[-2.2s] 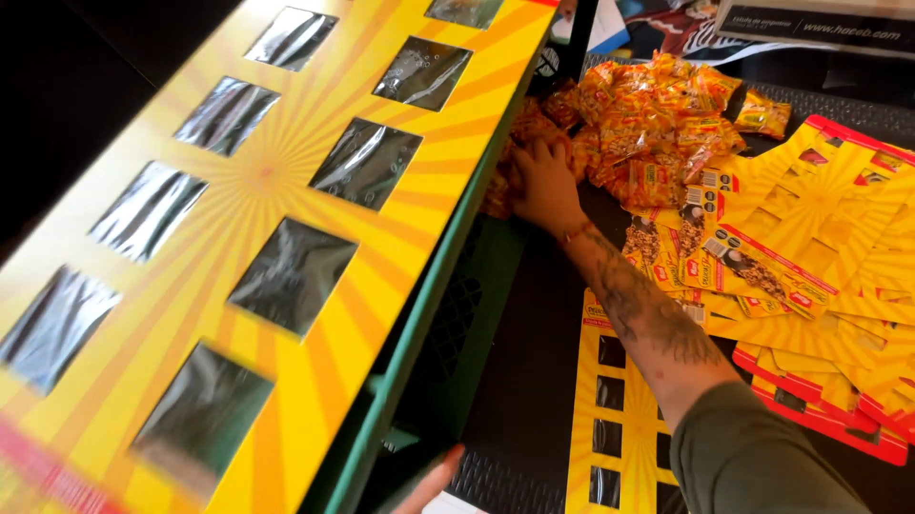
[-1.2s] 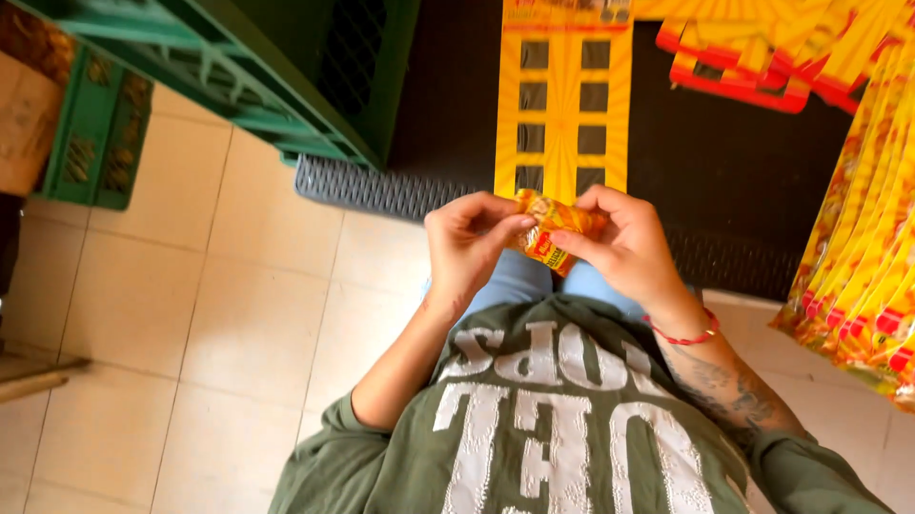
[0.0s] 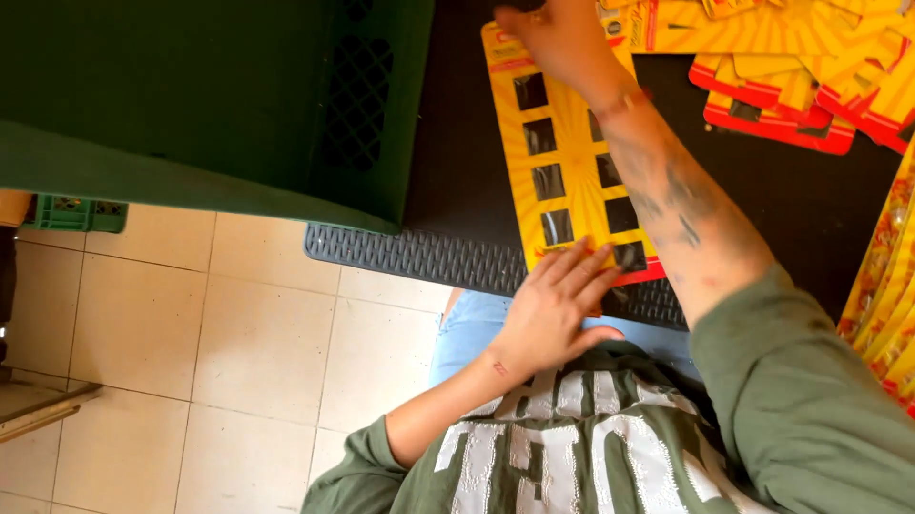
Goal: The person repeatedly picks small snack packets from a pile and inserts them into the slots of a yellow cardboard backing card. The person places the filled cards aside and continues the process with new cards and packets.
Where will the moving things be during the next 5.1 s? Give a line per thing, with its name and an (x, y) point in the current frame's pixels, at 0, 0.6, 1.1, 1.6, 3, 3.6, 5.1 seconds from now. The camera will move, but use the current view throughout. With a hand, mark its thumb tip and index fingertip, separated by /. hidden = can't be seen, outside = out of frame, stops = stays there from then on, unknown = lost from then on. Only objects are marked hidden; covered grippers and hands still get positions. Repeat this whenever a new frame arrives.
orange snack packet: hidden (534, 116) (565, 233) (563, 229) (564, 254) stops
orange snack packet: hidden hidden hidden hidden (579, 220) (596, 226) (548, 190)
left hand: (622, 337)/(619, 265) (527, 178)/(508, 142) (543, 237)/(566, 234) (567, 199)/(546, 181) (558, 190)/(567, 187) (585, 225)/(584, 208) (529, 12)/outside
right hand: (504, 10)/outside (558, 111)/(587, 102) (606, 297)/(624, 215) (591, 195)/(597, 179) (595, 198)/(604, 181) (593, 248)/(605, 185) (584, 25)/outside

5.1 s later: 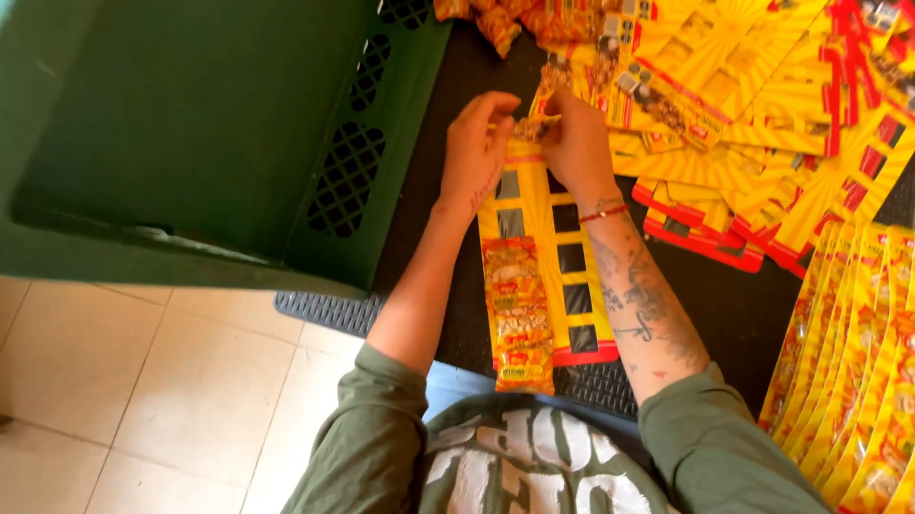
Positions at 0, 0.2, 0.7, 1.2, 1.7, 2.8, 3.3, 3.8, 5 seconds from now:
orange snack packet: (529, 128) (554, 125) (553, 114) (509, 223) (504, 236) stops
orange snack packet: hidden hidden hidden hidden hidden (496, 121) (500, 187) stops
left hand: (504, 127)/(516, 108) (548, 144)/(531, 99) (529, 119)/(518, 129) (521, 197)/(517, 195) (499, 206)/(490, 201) (495, 100)/(497, 113) (492, 159)/(480, 163) (491, 132)/(479, 123) (565, 311)/(596, 276)
right hand: (549, 142)/(549, 121) (564, 112)/(593, 88) (571, 122)/(595, 108) (556, 187)/(561, 141) (524, 202)/(530, 179) (515, 112)/(527, 94) (508, 161)/(522, 142) (487, 66)/(492, 43) (598, 319)/(624, 309)

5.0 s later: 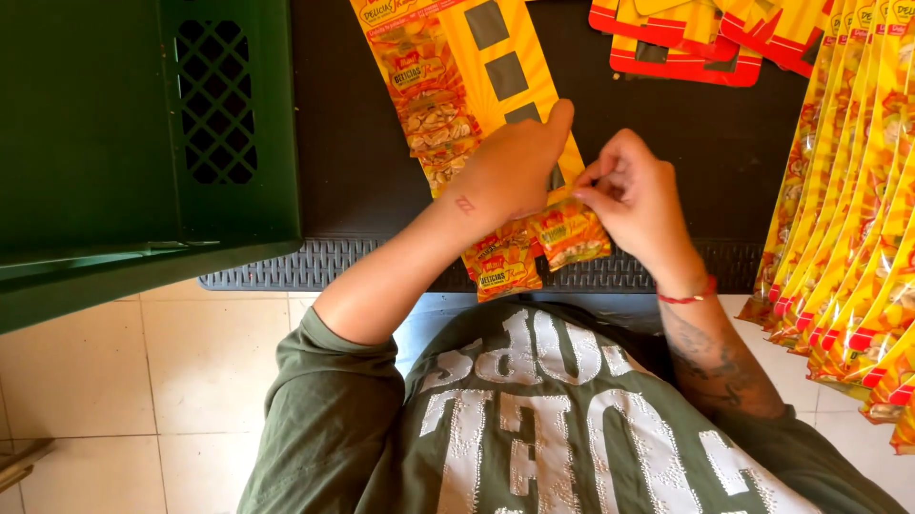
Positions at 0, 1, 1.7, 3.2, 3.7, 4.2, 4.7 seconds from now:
orange snack packet: hidden hidden (563, 47) (561, 203) stops
orange snack packet: hidden hidden hidden hidden (550, 130) (556, 165) (537, 152)
left hand: (534, 195)/(561, 142) outside (525, 35)/outside outside/(505, 2) (549, 97)/(534, 94) (576, 158)/(557, 123) outside

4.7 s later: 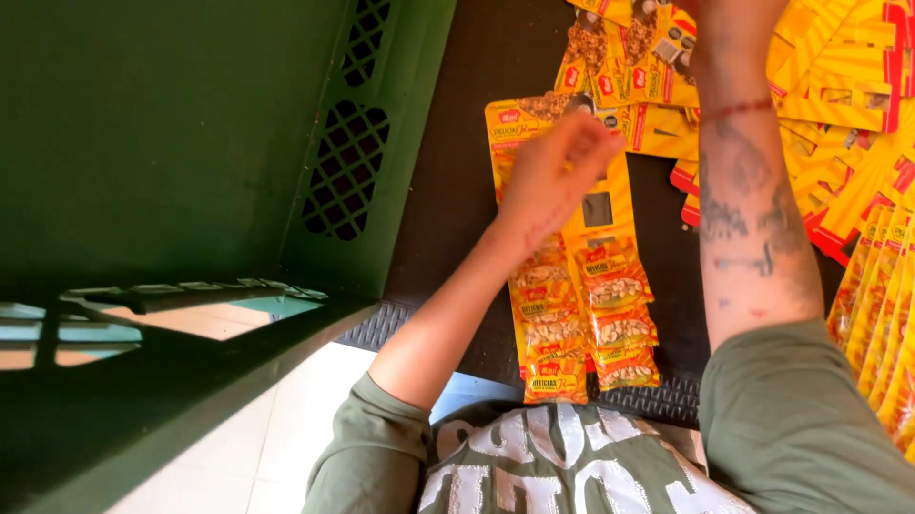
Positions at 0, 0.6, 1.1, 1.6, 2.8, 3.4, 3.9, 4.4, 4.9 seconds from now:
yellow slotted backing card: (569, 234) (569, 234) (569, 234) (569, 234) (569, 234) (569, 242) (769, 319) outside outside
orange snack packet: (555, 378) (555, 378) (555, 378) (555, 378) (555, 378) (559, 402) outside outside outside
orange snack packet: (550, 336) (550, 336) (550, 336) (550, 336) (550, 336) (555, 354) (770, 503) outside outside
orange snack packet: (543, 288) (543, 288) (543, 288) (543, 288) (543, 288) (543, 306) (786, 446) outside outside
orange snack packet: (540, 253) (540, 253) (540, 253) (540, 253) (540, 253) (536, 257) (806, 389) outside outside
orange snack packet: (508, 171) (508, 171) (508, 171) (508, 171) hidden (528, 193) (801, 276) outside outside
orange snack packet: (626, 368) (626, 368) (626, 368) (626, 368) (626, 368) (638, 396) outside outside hidden
orange snack packet: (622, 328) (622, 328) (622, 328) (622, 328) (622, 328) (627, 351) outside outside hidden
orange snack packet: (612, 277) (612, 277) (612, 277) (612, 277) (612, 277) (622, 311) (914, 501) outside hidden
orange snack packet: hidden (644, 118) (595, 216) (591, 207) (596, 224) (606, 261) outside outside hidden
orange snack packet: hidden hidden hidden hidden (586, 164) (599, 199) outside outside hidden
left hand: (623, 144)/(610, 145) (604, 126)/(592, 127) (591, 183)/(586, 184) (653, 279)/(653, 221) (560, 134)/(554, 139) (563, 122)/(540, 123) outside outside (752, 217)/(758, 135)
right hand: outside (665, 120)/(684, 81) (612, 191)/(616, 172) (570, 13)/(559, 19) (604, 127)/(624, 104) (620, 213)/(650, 178) outside outside unknown

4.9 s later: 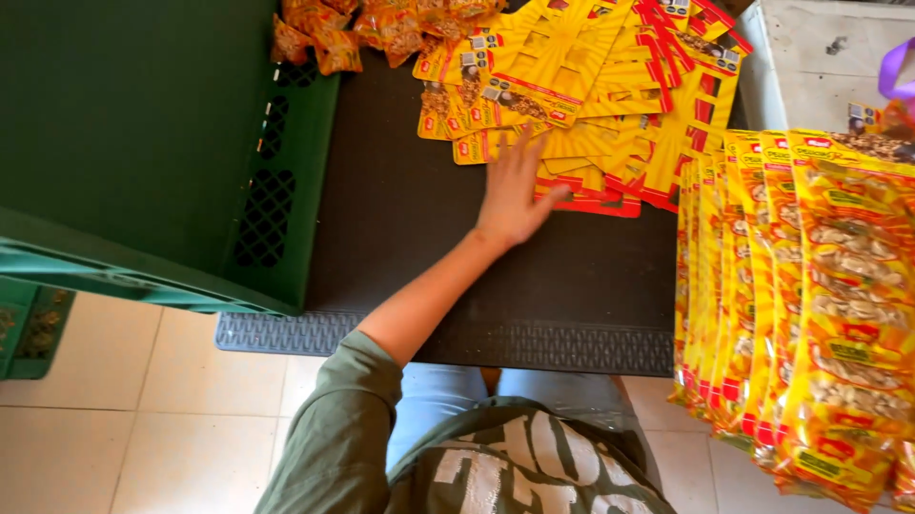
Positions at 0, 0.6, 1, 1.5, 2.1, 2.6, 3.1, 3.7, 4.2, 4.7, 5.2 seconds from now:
yellow slotted backing card: hidden hidden hidden hidden (476, 315) (393, 267) (428, 244) stops
orange snack packet: hidden hidden hidden hidden hidden hidden (350, 65) (445, 180) (477, 273) (483, 352) (472, 345)
yellow sunburst backing card: (565, 50) (551, 44) (552, 25) (563, 81) stops
left hand: (570, 192)/(549, 135) (527, 184)/(498, 132) (527, 180)/(499, 131) (525, 182)/(493, 134) (407, 294)/(430, 235) (367, 285)/(331, 255) (418, 305)/(414, 272) (391, 276)/(383, 252) (417, 302)/(410, 296) (436, 353)/(431, 324) (452, 372)/(457, 350)

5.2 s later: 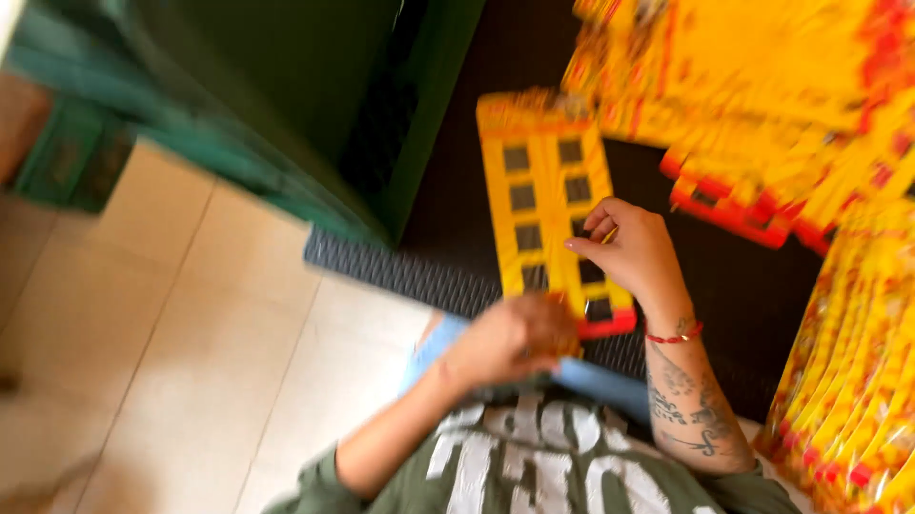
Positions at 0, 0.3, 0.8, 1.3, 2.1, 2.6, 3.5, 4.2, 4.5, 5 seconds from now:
orange snack packet: hidden hidden hidden outside (567, 290) (567, 281) (547, 316) (555, 266) stops
orange snack packet: hidden hidden hidden outside (644, 272) (764, 290) (764, 290) (764, 290) (703, 284) (596, 294)
left hand: (571, 365)/(575, 341) (564, 329)/(582, 322) (563, 265)/(548, 272) (319, 299)/(200, 285) (566, 315)/(553, 281) (589, 306)/(566, 269) (554, 333)/(546, 303) (563, 279)/(552, 241) (609, 302)/(601, 260) (594, 303)/(600, 281)
right hand: (573, 245)/(590, 234) (589, 9)/outside outside outside (584, 271)/(597, 243) (682, 281)/(713, 253) (559, 321)/(559, 286) (643, 251)/(675, 230) (690, 267)/(718, 252) (623, 294)/(632, 283)

